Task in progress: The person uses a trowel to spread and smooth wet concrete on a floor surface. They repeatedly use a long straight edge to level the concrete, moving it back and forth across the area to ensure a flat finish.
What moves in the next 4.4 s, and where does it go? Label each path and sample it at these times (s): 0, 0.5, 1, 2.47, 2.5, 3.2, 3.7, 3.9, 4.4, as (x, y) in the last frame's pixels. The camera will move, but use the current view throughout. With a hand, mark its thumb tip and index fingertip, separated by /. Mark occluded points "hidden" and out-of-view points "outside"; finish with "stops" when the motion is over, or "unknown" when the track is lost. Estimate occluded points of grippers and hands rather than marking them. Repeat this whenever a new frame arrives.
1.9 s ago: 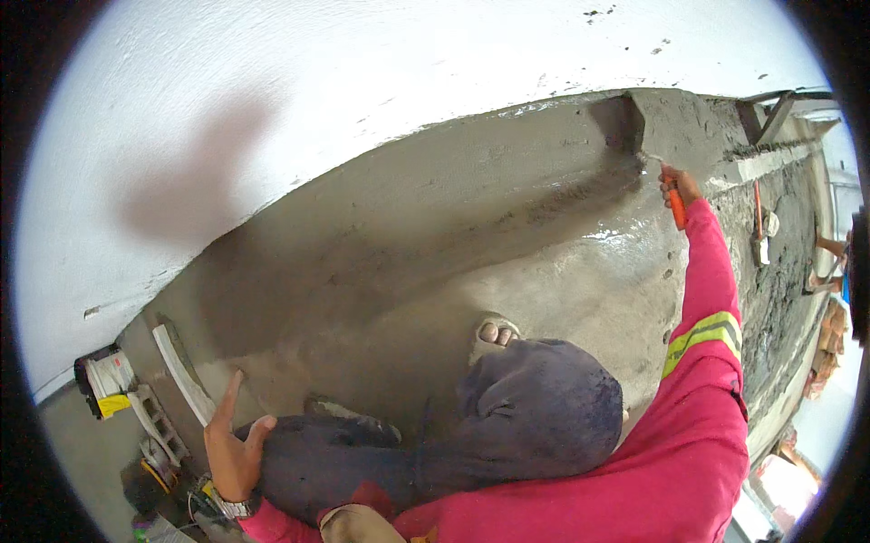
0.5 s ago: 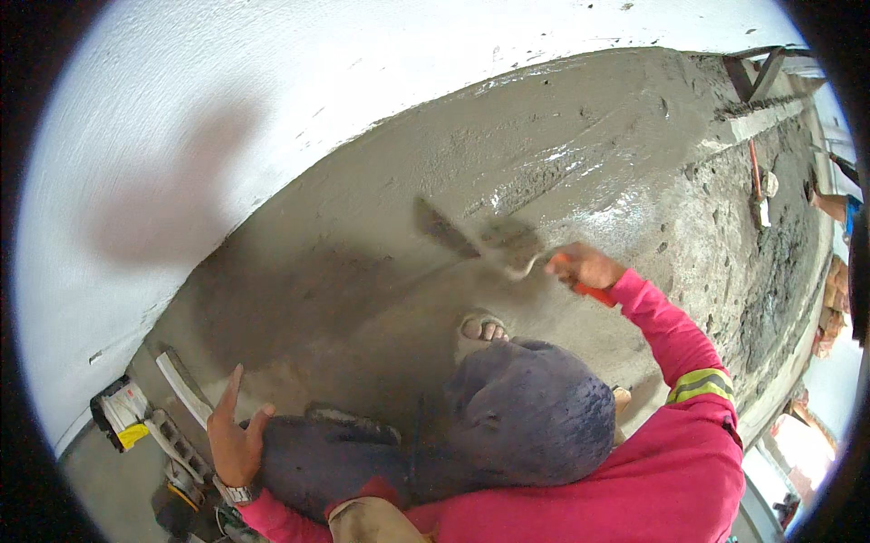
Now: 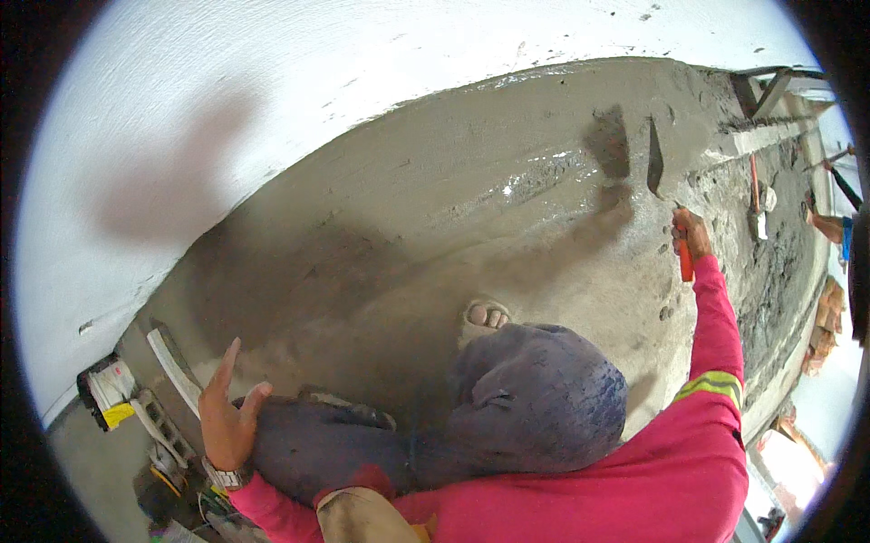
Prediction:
pointed trowel with orange handle: (655, 163) (418, 298) (546, 244) (319, 271) (319, 268) (343, 256) (357, 253) (350, 254) (338, 251)
long pale straight edge: (177, 376) (177, 376) (177, 376) (226, 412) (224, 409) (209, 395) (224, 411) stops
left hand: (268, 389)/(234, 344) (265, 384)/(234, 336) (261, 389)/(233, 340) (261, 456)/(248, 463) (259, 453)/(246, 459) (214, 399)/(199, 410) (258, 452)/(241, 456) (268, 460)/(252, 460) (268, 458)/(253, 455)
right hand: (677, 211)/(676, 224) (461, 304)/(465, 309) (598, 272)/(605, 279) (346, 286)/(338, 276) (346, 287)/(337, 275) (383, 285)/(372, 269) (400, 290)/(389, 274) (392, 286)/(381, 270) (384, 285)/(372, 266)

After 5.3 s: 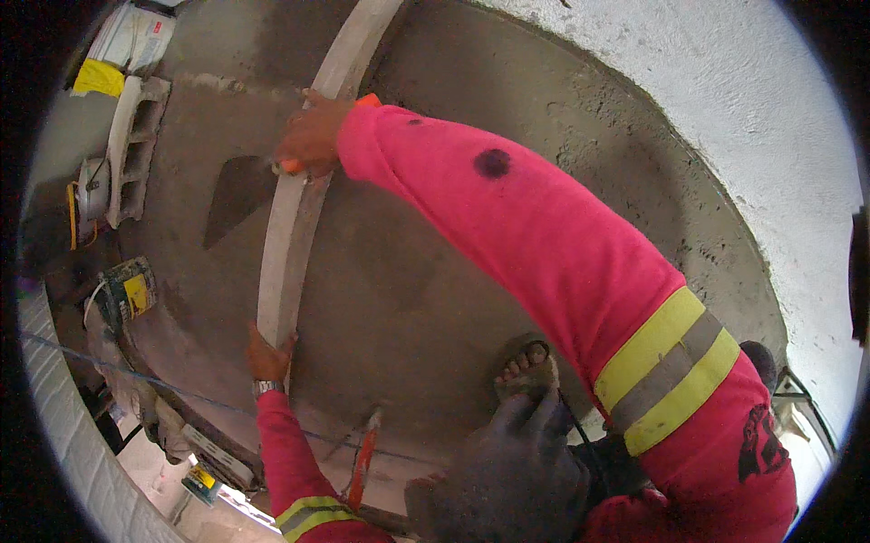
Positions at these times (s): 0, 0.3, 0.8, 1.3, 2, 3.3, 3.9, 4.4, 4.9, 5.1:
pointed trowel with orange handle: (243, 187) (249, 183) (260, 191) (305, 207) (365, 228) (488, 277) (446, 252) (365, 221) (321, 219) (324, 219)
long pale straight edge: (292, 217) (294, 215) (304, 217) (349, 225) (394, 240) (515, 281) (479, 255) (403, 222) (363, 211) (366, 215)
left hand: (292, 336)/(259, 322) (290, 336)/(259, 321) (296, 344)/(263, 326) (317, 355)/(285, 337) (340, 362)/(301, 338) (389, 394)/(367, 372) (367, 381)/(342, 354) (317, 354)/(283, 333) (289, 346)/(261, 327) (292, 349)/(263, 331)
right hand: (313, 165)/(290, 159) (306, 167)/(292, 160) (319, 178)/(299, 169) (381, 208)/(358, 186) (442, 235)/(427, 214) (555, 293)/(551, 269) (520, 265)/(508, 243) (430, 229)/(422, 208) (383, 220)/(377, 202) (392, 220)/(384, 201)

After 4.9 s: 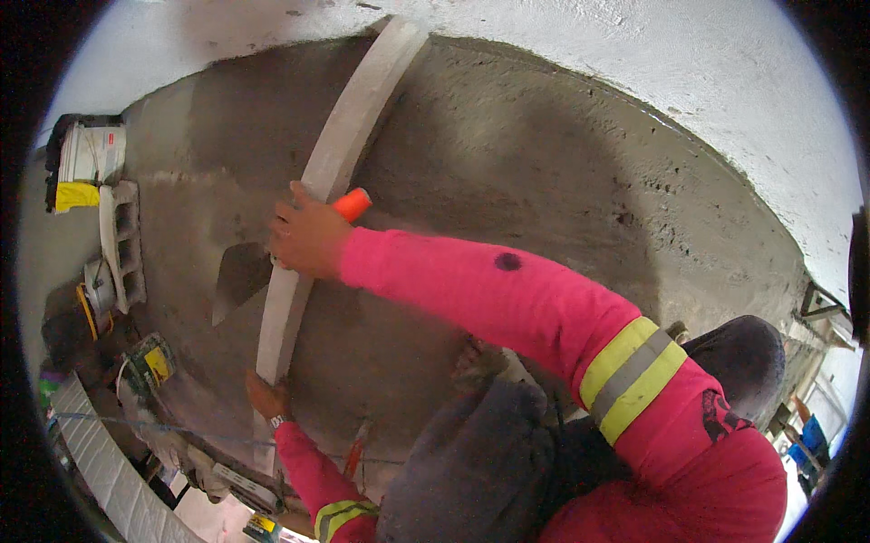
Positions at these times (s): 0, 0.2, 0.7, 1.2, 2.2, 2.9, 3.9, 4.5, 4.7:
pointed trowel with orange handle: (243, 271) (246, 271) (243, 267) (237, 263) (602, 160) (610, 166) (624, 163) (635, 154) (631, 151)
long pale straight edge: (299, 251) (301, 254) (297, 249) (294, 246) (226, 224) (181, 227) (165, 231) stops
left hand: (280, 380)/(253, 368) (282, 382)/(255, 370) (285, 367)/(255, 355) (283, 350)/(248, 342) (228, 334)/(199, 326) (192, 325)/(169, 321) (181, 324)/(162, 319) (185, 304)/(163, 303) (181, 317)/(160, 312)
right hand: (291, 259)/(285, 245) (297, 257)/(290, 243) (292, 254)/(286, 239) (305, 256)/(291, 239) (667, 237)/(670, 204) (669, 241)/(672, 212) (682, 233)/(681, 201) (697, 230)/(695, 188) (687, 225)/(685, 186)

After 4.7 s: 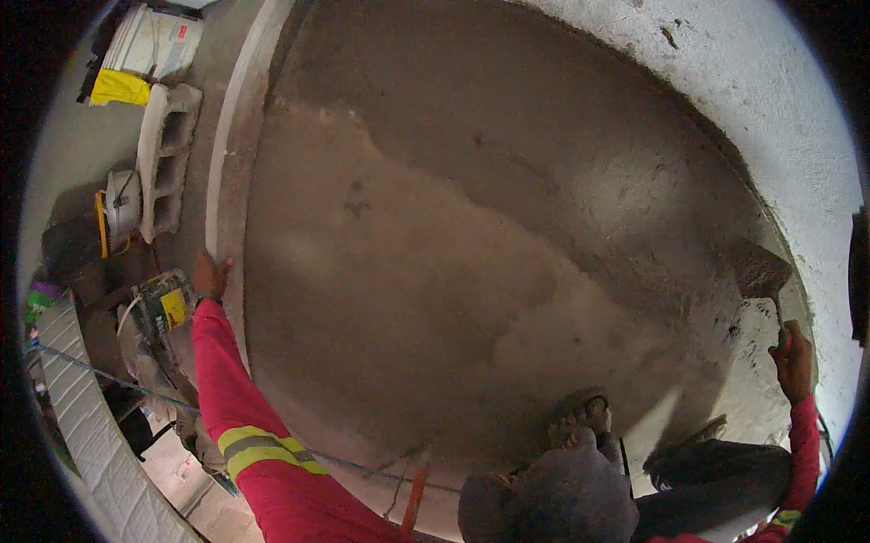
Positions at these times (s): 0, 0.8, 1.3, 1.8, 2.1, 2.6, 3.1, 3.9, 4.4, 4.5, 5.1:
pointed trowel with orange handle: (761, 271) (765, 276) (765, 277) (765, 281) (763, 280) (765, 284) (762, 287) (767, 293) stops
long pale straight edge: (232, 156) (251, 153) (253, 155) (259, 156) (266, 165) (282, 172) (303, 177) (346, 193) (387, 220) (398, 225) (465, 312)
left hand: (225, 266)/(199, 253) (242, 271)/(216, 255) (248, 268)/(213, 253) (254, 271)/(220, 253) (259, 279)/(224, 259) (270, 285)/(234, 262) (278, 294)/(245, 271) (298, 314)/(269, 293) (320, 340)/(288, 316) (327, 347)/(294, 322) (366, 397)/(340, 374)
right hand: (775, 353)/(787, 322) (779, 357)/(791, 331) (779, 362)/(791, 331) (781, 361)/(792, 333) (780, 361)/(792, 332) (782, 361)/(792, 338) (781, 361)/(792, 339) (784, 366)/(795, 348) stops

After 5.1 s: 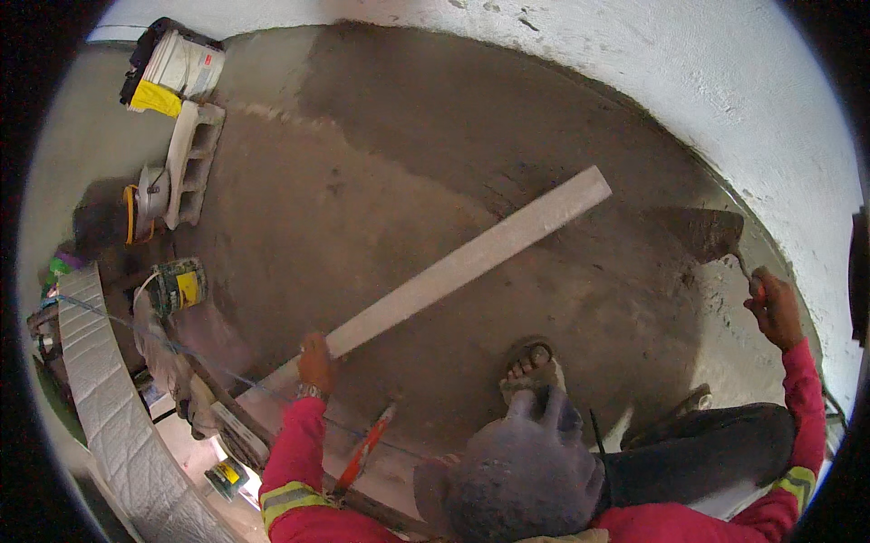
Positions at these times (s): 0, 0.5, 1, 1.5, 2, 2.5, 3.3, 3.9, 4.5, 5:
pointed trowel with orange handle: (710, 233) (740, 199) (731, 206) (745, 197) (733, 198) (660, 304) (618, 231) (581, 215) (583, 262) (558, 239)
long pale straight edge: (427, 288) (479, 334) (436, 237) (499, 335) (376, 209) (337, 187) (317, 189) (327, 268) (339, 270) (345, 268)
left hand: (337, 360)/(316, 338) (349, 400)/(345, 370) (346, 341)/(330, 310) (375, 393)/(379, 358) (309, 330)/(298, 296) (279, 322)/(258, 298) (261, 323)/(244, 300) (283, 363)/(264, 340) (281, 367)/(263, 349) (298, 357)/(268, 341)
right hand: (750, 303)/(756, 279) (766, 288)/(776, 259) (766, 293)/(774, 262) (768, 288)/(779, 264) (764, 287)/(773, 260) (695, 322)/(699, 309) (662, 238)/(659, 216) (631, 221)/(632, 197) (628, 263)/(639, 240) (629, 240)/(636, 218)

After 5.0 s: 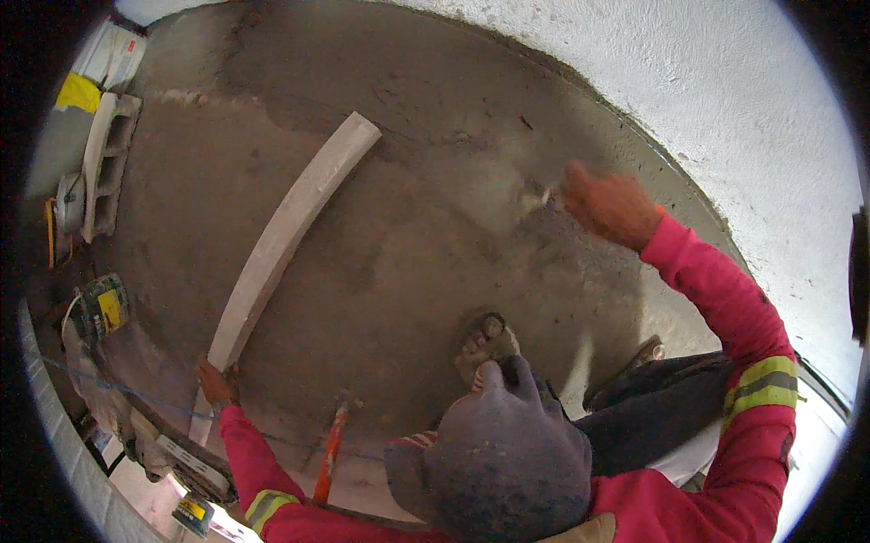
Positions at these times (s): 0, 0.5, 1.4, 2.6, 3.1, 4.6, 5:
pointed trowel with orange handle: (503, 204) (444, 62) (494, 166) (470, 229) (523, 260) (432, 150) (546, 255)
long pale straight edge: (266, 263) (263, 278) (250, 277) (230, 276) (238, 271) (217, 249) (212, 254)
left hand: (230, 370)/(197, 356) (234, 371)/(200, 364) (241, 334)/(211, 316) (222, 332)/(198, 322) (224, 323)/(201, 315) (206, 300)/(181, 294) (210, 298)/(182, 291)
right hand: (576, 200)/(583, 178) (532, 96)/(516, 80) (568, 233)/(563, 213) (533, 282)/(523, 263) (576, 292)/(567, 273) (505, 193)/(492, 169) (589, 271)/(579, 248)

